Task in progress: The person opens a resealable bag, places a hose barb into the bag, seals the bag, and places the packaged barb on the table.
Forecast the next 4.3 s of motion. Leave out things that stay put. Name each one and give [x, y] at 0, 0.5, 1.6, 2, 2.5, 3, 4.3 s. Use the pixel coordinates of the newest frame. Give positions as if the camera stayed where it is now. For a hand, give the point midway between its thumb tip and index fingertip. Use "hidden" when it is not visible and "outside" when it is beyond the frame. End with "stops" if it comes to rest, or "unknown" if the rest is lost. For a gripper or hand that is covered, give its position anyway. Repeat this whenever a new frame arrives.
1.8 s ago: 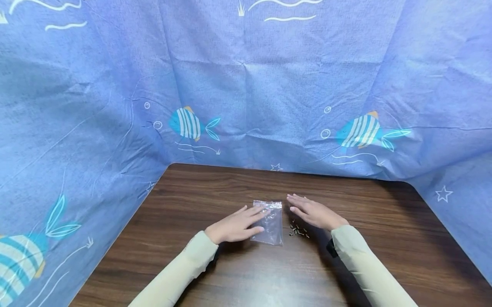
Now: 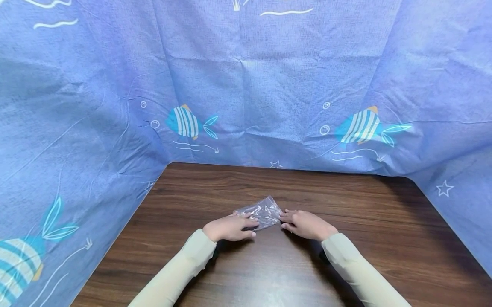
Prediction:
left hand: [258, 231] [252, 225] [267, 210] [272, 210] [273, 215] stops
right hand: [282, 223] [277, 232] [282, 214] [282, 211] [280, 213] [279, 213] [274, 210]

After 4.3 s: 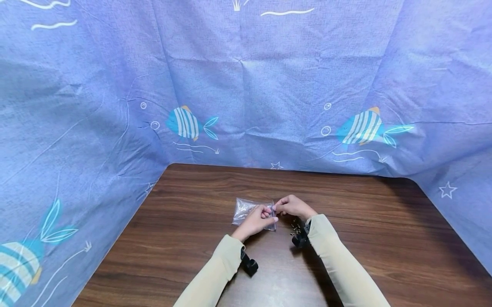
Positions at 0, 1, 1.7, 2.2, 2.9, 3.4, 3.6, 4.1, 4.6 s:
left hand: [274, 218] [272, 223] [271, 222] [270, 221] [270, 218] [268, 217] [266, 216] [263, 214] [257, 211]
right hand: [274, 211] [275, 216] [276, 218] [277, 218] [278, 217] [279, 217] [279, 217] [281, 218] [284, 218]

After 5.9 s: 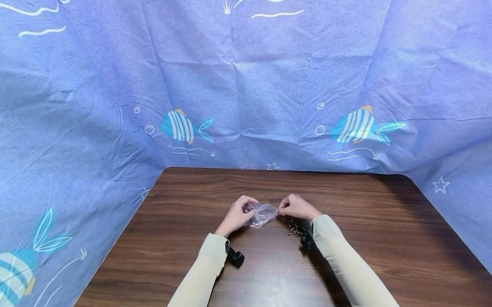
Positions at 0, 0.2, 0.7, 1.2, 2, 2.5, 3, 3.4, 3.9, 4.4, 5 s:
small metal hose barb: hidden hidden hidden [292, 221] [290, 221] [289, 221] [284, 216] [277, 212] [271, 209] [270, 210] [263, 218]
left hand: [256, 210] [260, 206] [265, 209] [266, 213] stops
right hand: [281, 216] [279, 215] [276, 214] [281, 215] [291, 223] [290, 223] [286, 217] [278, 212] [271, 211] [270, 212] [280, 217]

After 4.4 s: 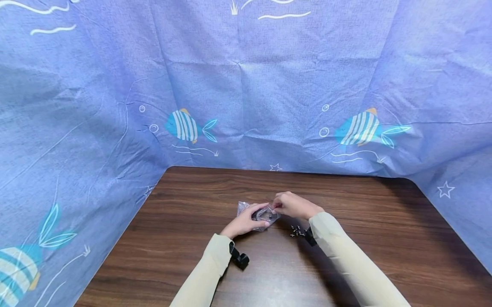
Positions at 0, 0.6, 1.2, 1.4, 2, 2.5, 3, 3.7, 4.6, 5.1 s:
small metal hose barb: [273, 211] [266, 219] [266, 219] [266, 219] [266, 219] [266, 219] [266, 219] [266, 219] hidden hidden
small metal hose barb: [298, 227] [298, 227] [298, 227] [298, 227] [299, 228] [298, 227] [293, 220] [281, 212] [272, 211] [269, 217]
right hand: [273, 213] [284, 218] [296, 226] [298, 228] [300, 229] [300, 228] [294, 221] [284, 213] [273, 213] [277, 215]

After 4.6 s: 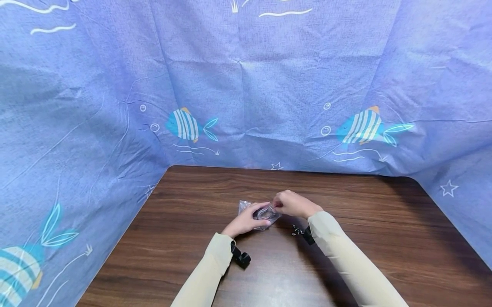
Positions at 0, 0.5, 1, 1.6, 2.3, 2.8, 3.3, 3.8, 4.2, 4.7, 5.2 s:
small metal hose barb: [294, 227] [294, 227] [294, 227] [293, 226] [293, 226] [289, 221] [284, 215] [279, 210] [275, 208] [271, 211] hidden
right hand: [274, 212] [278, 214] [288, 219] [295, 229] [297, 229] [293, 224] [287, 217] [279, 213] [275, 213] [273, 213] [277, 216]

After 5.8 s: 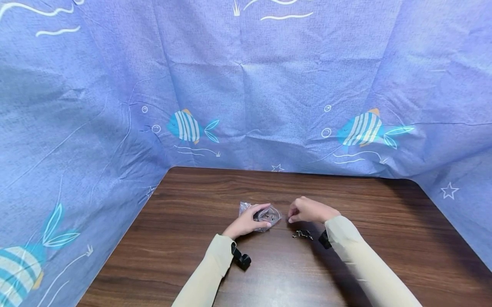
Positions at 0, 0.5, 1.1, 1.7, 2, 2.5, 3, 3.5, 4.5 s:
small metal hose barb: [308, 232] [308, 232] [308, 232] [304, 229] [298, 224] [289, 217] [281, 213] [279, 211] [273, 210]
right hand: [291, 223] [305, 231] [311, 234] [307, 231] [301, 226] [292, 218] [283, 215] [280, 214] [274, 213]

